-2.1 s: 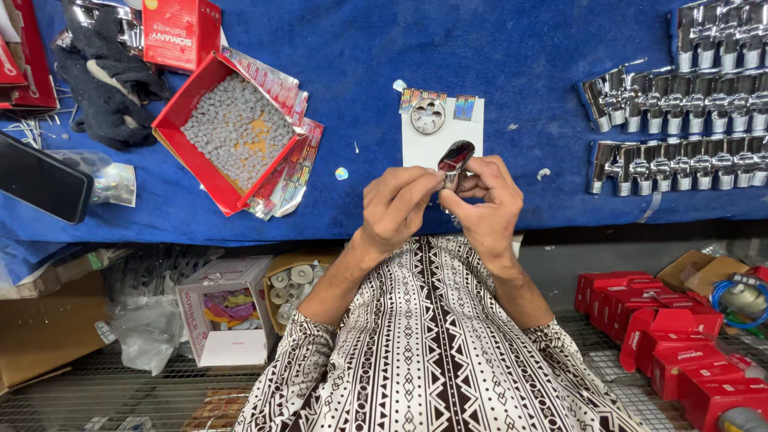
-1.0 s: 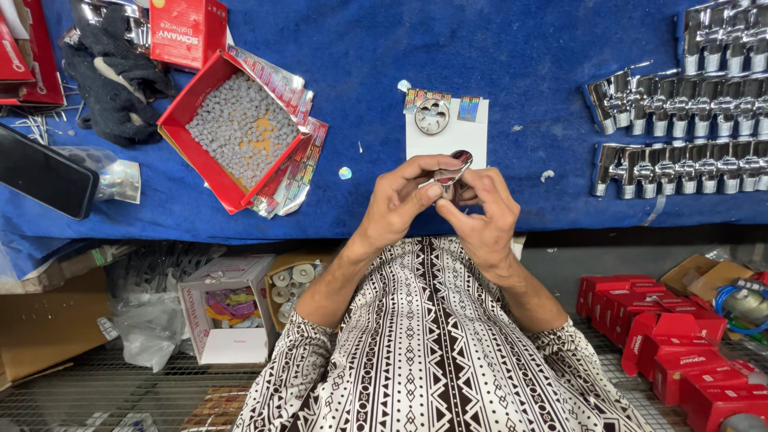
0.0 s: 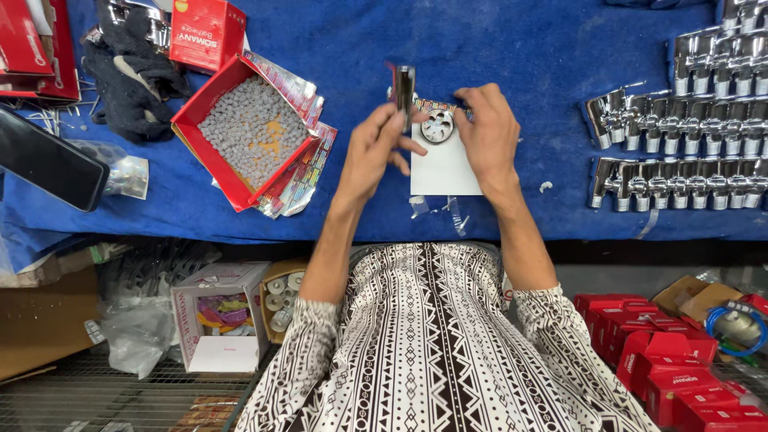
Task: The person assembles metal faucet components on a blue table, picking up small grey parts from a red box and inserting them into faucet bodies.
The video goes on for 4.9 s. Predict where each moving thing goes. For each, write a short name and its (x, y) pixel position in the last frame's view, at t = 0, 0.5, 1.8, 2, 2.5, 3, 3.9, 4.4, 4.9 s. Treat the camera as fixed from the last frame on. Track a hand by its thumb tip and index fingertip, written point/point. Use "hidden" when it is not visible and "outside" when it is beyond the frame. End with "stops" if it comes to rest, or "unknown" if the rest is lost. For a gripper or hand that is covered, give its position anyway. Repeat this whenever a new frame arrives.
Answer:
chrome faucet body: (403, 96) (437, 79) (444, 169) (457, 175) (453, 173) (459, 169) (464, 172) (439, 150) (438, 147)
holographic sticker strip: hidden hidden hidden hidden hidden hidden hidden (462, 176) (445, 163)
small thin metal blade: hidden hidden (449, 94) (449, 103) (450, 108) (509, 96) (471, 99) (473, 186) (459, 183)
left hand: (397, 118)/(413, 115) (426, 98)/(431, 99) (428, 188)/(460, 191) (446, 201)/(469, 198) (444, 193)/(468, 191) (433, 184)/(457, 190) (457, 204)/(456, 188) (434, 179)/(429, 162) (432, 178)/(428, 163)
right hand: (458, 109)/(461, 92) (455, 108)/(458, 104) (447, 139)/(467, 99) (452, 146)/(466, 107) (452, 145)/(466, 113) (479, 153)/(524, 115) (455, 150)/(486, 111) (506, 194)/(482, 174) (486, 184)/(456, 161)

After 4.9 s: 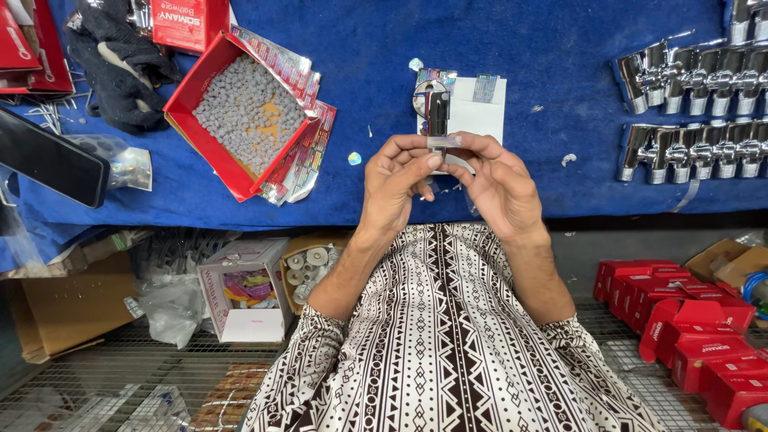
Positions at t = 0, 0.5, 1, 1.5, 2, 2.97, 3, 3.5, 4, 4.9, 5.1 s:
chrome faucet body: (437, 124) (441, 129) (452, 111) (437, 110) (438, 105) (455, 112) (461, 117) (457, 129) (750, 67) (641, 149) (630, 149)
holographic sticker strip: (444, 142) (440, 146) (442, 135) hidden hidden (443, 143) (449, 147) (467, 151) hidden hidden hidden
left hand: (432, 158)/(427, 141) (435, 165)/(430, 147) (433, 154)/(436, 141) (416, 163)/(416, 145) (412, 170)/(410, 153) (427, 164)/(431, 148) (431, 164)/(437, 148) (465, 164)/(469, 147) (522, 181)/(532, 172) (583, 169)/(590, 159) (616, 176)/(647, 141)
right hand: (489, 163)/(457, 138) (465, 170)/(459, 142) (443, 172)/(453, 131) (426, 167)/(415, 138) (431, 152)/(425, 122) (479, 135)/(502, 96) (489, 134)/(516, 97) (477, 141)/(482, 115) (760, 82)/outside (649, 163)/(675, 150) (640, 161)/(669, 146)

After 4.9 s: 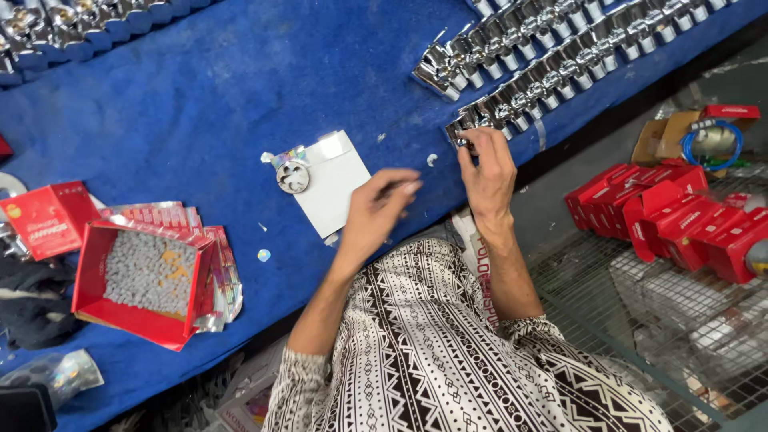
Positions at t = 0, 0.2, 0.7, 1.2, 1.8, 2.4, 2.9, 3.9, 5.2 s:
chrome faucet body: (462, 134) (454, 140) (443, 143) stops
chrome faucet body: hidden hidden outside (308, 165) (329, 242) (339, 231) (324, 224) (350, 151) (336, 213)
left hand: (412, 187)/(415, 175) (443, 175)/(442, 138) outside (327, 165)/(320, 171) (321, 251)/(312, 233) (326, 248)/(319, 231) (303, 254)/(297, 234) (163, 293)/(160, 289) (307, 242)/(298, 231)
right hand: (464, 147)/(467, 131) (457, 150)/(460, 132) (391, 190)/(385, 188) (346, 207)/(355, 157) (344, 252)/(332, 228) (348, 230)/(332, 216) (338, 233)/(329, 214) (345, 168)/(338, 150) (335, 236)/(335, 209)

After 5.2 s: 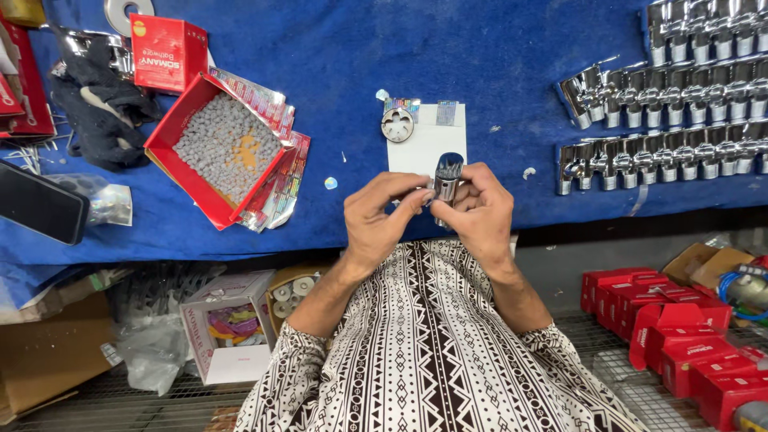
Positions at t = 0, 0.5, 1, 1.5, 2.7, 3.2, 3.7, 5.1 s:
chrome faucet body: (448, 179) (443, 170) (444, 170) (439, 192) (374, 76) (382, 73) (373, 95) (417, 187)
left hand: (424, 193)/(424, 178) (426, 195)/(427, 182) (427, 191)/(424, 180) (426, 208)/(435, 185) (371, 98)/(386, 101) (377, 92)/(389, 100) (374, 119)/(387, 122) (394, 197)/(401, 228)
right hand: (434, 199)/(449, 175) (426, 191)/(448, 165) (429, 188)/(450, 164) (424, 209)/(444, 180) (414, 114)/(417, 98) (412, 112)/(420, 105) (474, 129)/(487, 117) (439, 168)/(437, 152)

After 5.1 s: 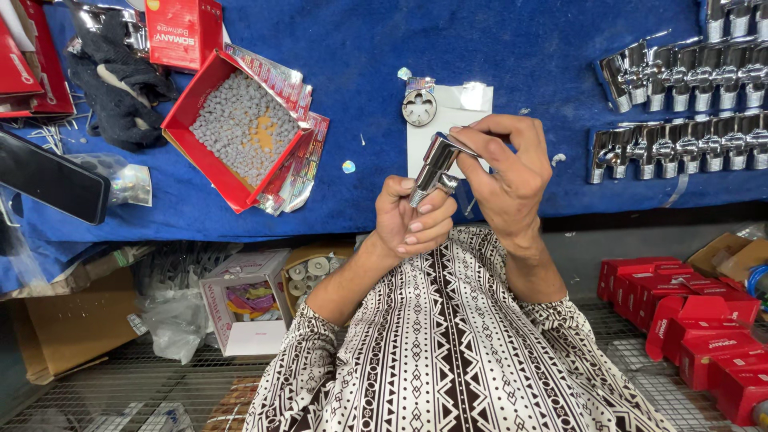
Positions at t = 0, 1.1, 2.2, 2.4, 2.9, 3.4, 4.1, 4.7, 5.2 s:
chrome faucet body: (434, 168) (422, 127) (430, 135) (430, 135) (430, 133) (444, 145) (563, 153) (567, 161) (580, 158)
left hand: (410, 178)/(416, 211) (427, 166)/(423, 162) (431, 169)/(428, 166) (424, 169)/(428, 164) (429, 169)/(424, 166) (442, 181)/(434, 176) (466, 188)/(479, 179) (407, 156)/(416, 146) outside
right hand: (458, 148)/(457, 132) (480, 162)/(468, 124) (467, 161)/(478, 127) (458, 163)/(448, 143) (460, 161)/(460, 152) (455, 172)/(448, 167) (538, 171)/(554, 161) (575, 153)/(580, 141) (501, 124)/(497, 121)

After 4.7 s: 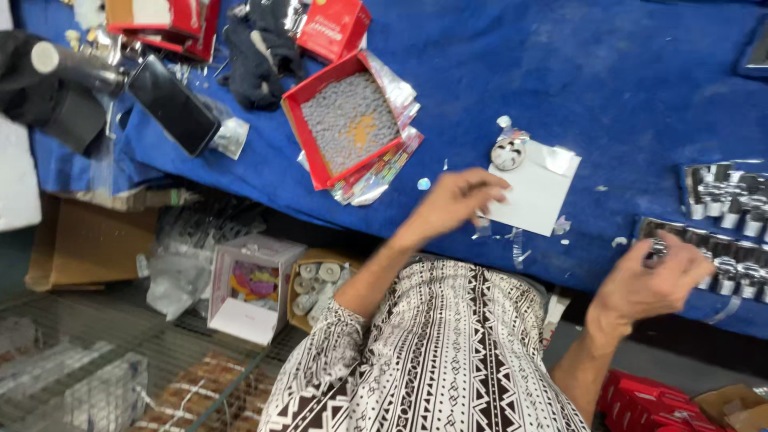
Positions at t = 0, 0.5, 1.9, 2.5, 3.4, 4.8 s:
chrome faucet body: hidden hidden (565, 198) (549, 189) (618, 189) (569, 213)
left hand: (500, 190)/(509, 186) outside (558, 187)/(564, 169) (527, 191)/(534, 174) (335, 111)/(333, 105) (539, 210)/(544, 197)
right hand: (650, 249)/(660, 239) (589, 198)/(586, 194) (547, 203)/(574, 182) (552, 200)/(559, 175) (593, 189)/(611, 177) (543, 220)/(566, 199)

